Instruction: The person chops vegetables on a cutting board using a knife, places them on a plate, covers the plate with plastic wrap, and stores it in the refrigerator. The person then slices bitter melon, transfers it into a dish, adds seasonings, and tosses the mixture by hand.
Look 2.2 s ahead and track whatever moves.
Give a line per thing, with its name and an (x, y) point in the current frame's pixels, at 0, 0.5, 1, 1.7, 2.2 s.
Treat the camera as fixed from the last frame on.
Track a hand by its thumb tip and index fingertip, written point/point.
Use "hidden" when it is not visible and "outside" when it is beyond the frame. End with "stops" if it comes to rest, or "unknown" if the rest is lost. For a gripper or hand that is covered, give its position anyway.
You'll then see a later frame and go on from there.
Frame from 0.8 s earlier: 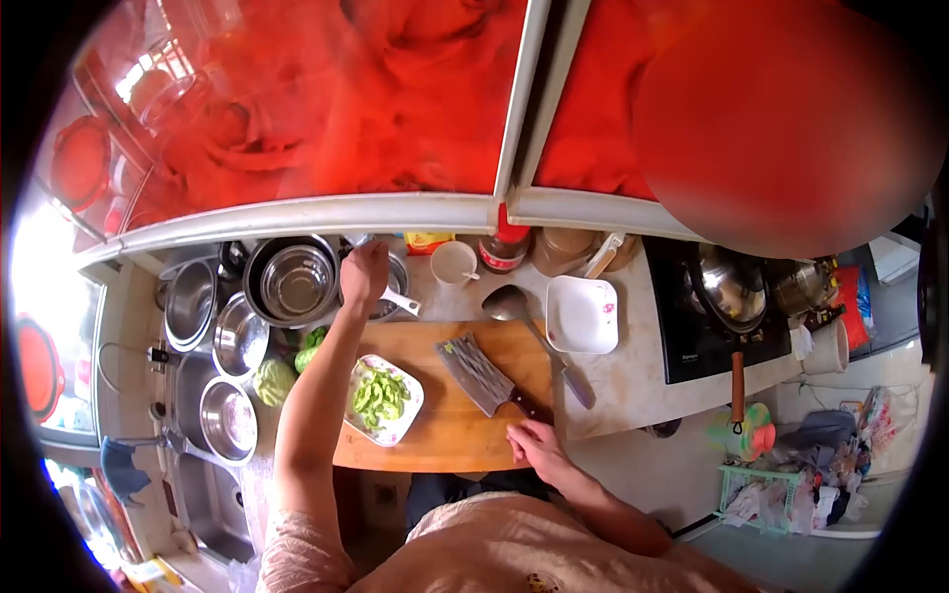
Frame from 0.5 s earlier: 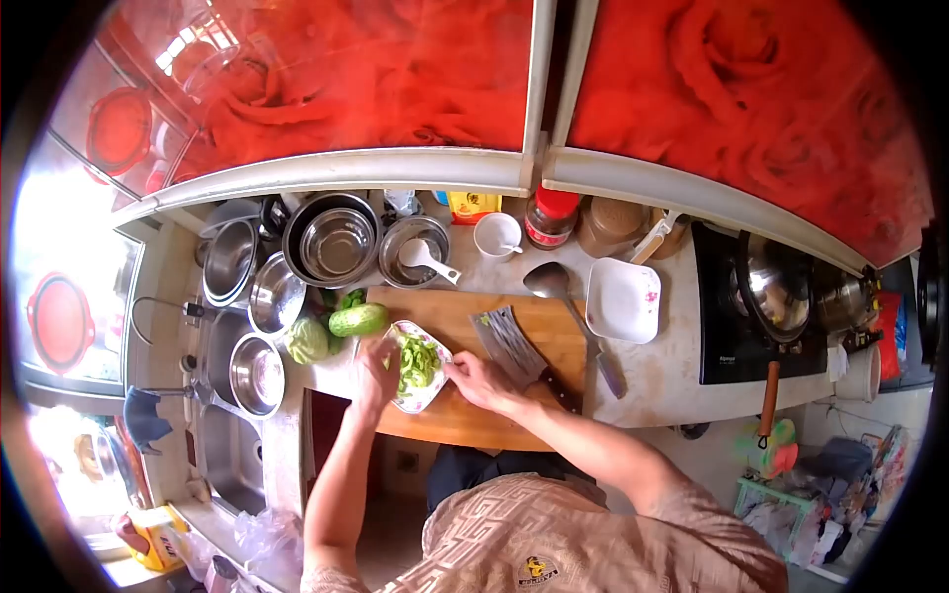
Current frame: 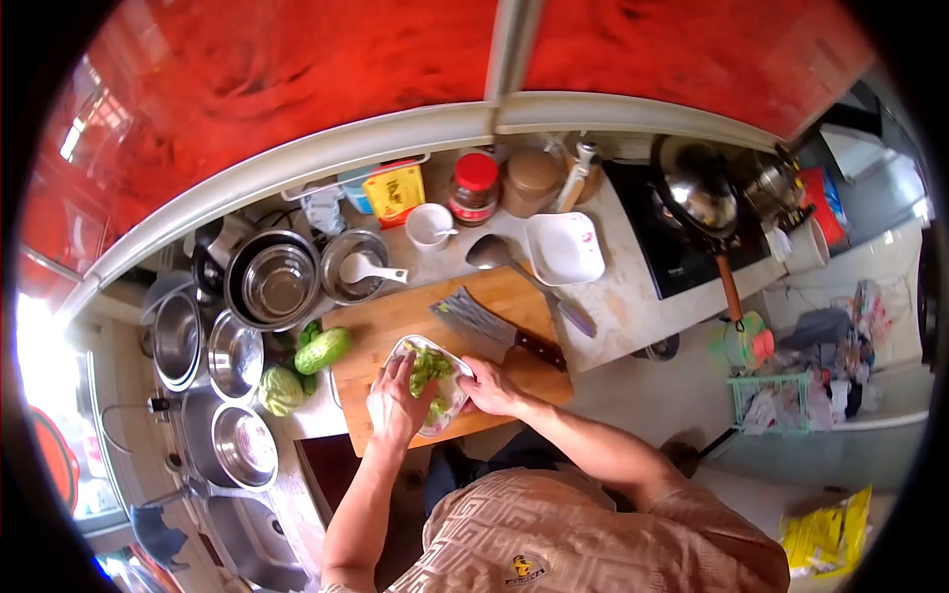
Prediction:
white floral dish of sliced bitter melon: (427, 384) (563, 399) (637, 386) (743, 325) (762, 248)
left hand: (432, 383)/(415, 356) (566, 422)/(569, 389) (655, 389)/(661, 367) (731, 365)/(729, 363) (728, 355)/(727, 354)
right hand: (459, 379)/(457, 373) (591, 392)/(586, 392) (648, 388)/(643, 381) (752, 342)/(747, 338) (764, 264)/(763, 263)

